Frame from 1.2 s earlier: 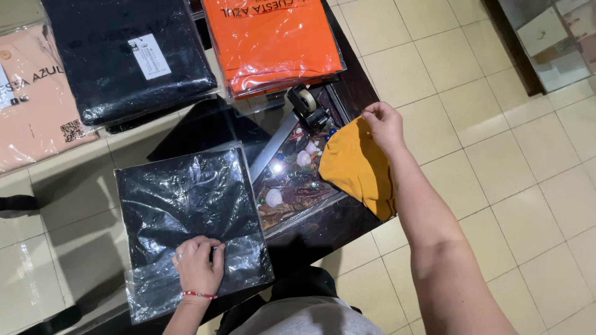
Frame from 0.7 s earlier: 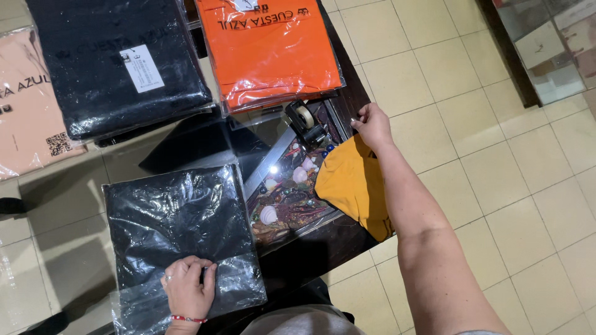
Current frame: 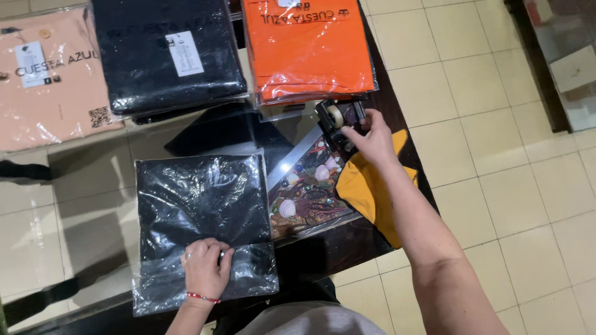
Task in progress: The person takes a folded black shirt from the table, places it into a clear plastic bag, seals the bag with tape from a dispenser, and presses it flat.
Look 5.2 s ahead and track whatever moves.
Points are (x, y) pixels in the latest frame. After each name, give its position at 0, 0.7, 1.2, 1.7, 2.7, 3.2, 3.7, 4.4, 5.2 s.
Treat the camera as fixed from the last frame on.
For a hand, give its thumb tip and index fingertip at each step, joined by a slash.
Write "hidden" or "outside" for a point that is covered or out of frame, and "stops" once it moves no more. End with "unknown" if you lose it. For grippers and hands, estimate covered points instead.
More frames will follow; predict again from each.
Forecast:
black tape dispenser: (336, 125) (256, 195) (218, 218) (218, 217) (215, 221) (217, 220) (251, 196) (293, 185) (293, 185)
left hand: (232, 257)/(228, 256) (226, 257)/(221, 250) (213, 266)/(214, 245) (231, 252)/(230, 234) (225, 256)/(227, 236) (231, 252)/(230, 233) (224, 261)/(218, 243) (231, 250)/(221, 227) (232, 251)/(223, 226)
right hand: (347, 134)/(367, 118) (258, 221)/(275, 181) (228, 249)/(230, 213) (232, 240)/(233, 231) (250, 240)/(250, 240) (246, 238)/(247, 224) (264, 226)/(272, 197) (260, 234)/(255, 229) (245, 253)/(246, 242)

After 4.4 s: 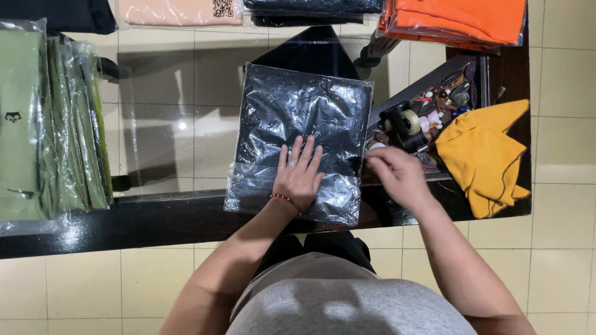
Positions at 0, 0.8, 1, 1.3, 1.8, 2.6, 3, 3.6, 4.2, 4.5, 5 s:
black tape dispenser: (404, 128) (404, 128) (404, 128) (404, 128) (404, 128) (404, 128) (404, 128) (326, 151) (322, 149) (322, 148) (326, 151)
left hand: (324, 177)/(322, 151) (324, 178)/(322, 151) (324, 178)/(323, 151) (324, 178)/(323, 151) (324, 177)/(322, 151) (323, 177)/(320, 150) (322, 175)/(320, 149) (315, 175)/(311, 159) (328, 192)/(335, 171) stops
right hand: (371, 165)/(367, 158) (338, 182)/(339, 173) (337, 182)/(339, 172) (336, 183)/(338, 171) (340, 180)/(350, 169) (332, 171)/(346, 167) (402, 155)/(442, 119) (327, 180)/(351, 149) (340, 176)/(344, 169) (340, 176)/(341, 172) (347, 187)/(345, 189)

